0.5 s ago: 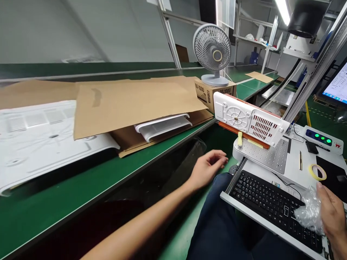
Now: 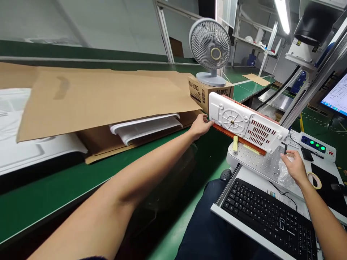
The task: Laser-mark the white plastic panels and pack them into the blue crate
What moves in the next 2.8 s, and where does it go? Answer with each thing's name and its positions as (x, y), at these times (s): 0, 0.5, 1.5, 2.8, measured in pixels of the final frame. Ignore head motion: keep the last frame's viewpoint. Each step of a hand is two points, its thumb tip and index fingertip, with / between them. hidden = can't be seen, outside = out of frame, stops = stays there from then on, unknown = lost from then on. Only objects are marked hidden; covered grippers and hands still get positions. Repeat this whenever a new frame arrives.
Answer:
white plastic vented panel: (246, 124) (246, 124) (247, 124) (247, 132)
crumpled clear plastic bag: (285, 172) (273, 166) (269, 161) (277, 178)
right hand: (281, 154)/(286, 153) (268, 147)/(274, 146) (269, 143)/(274, 140) (277, 156)/(281, 152)

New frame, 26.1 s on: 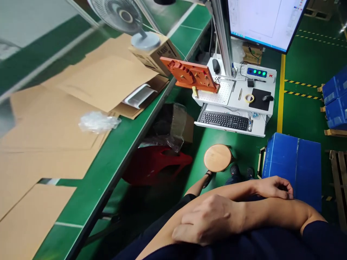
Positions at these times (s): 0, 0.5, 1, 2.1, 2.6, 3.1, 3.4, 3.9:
slim yellow utility knife: (240, 94) (240, 94) (240, 94) (240, 94) (258, 110) (276, 125) (286, 134) (288, 136)
left hand: (295, 201)/(291, 198) (227, 166)/(224, 165) (226, 155)/(222, 156) (240, 98)/(239, 99) unknown
right hand: (178, 234)/(186, 234) (251, 157)/(253, 158) (280, 135)/(283, 132) (274, 139)/(278, 136) (267, 155)/(268, 158) (288, 137)/(291, 137) (293, 136)/(293, 135) (294, 135)/(295, 135)

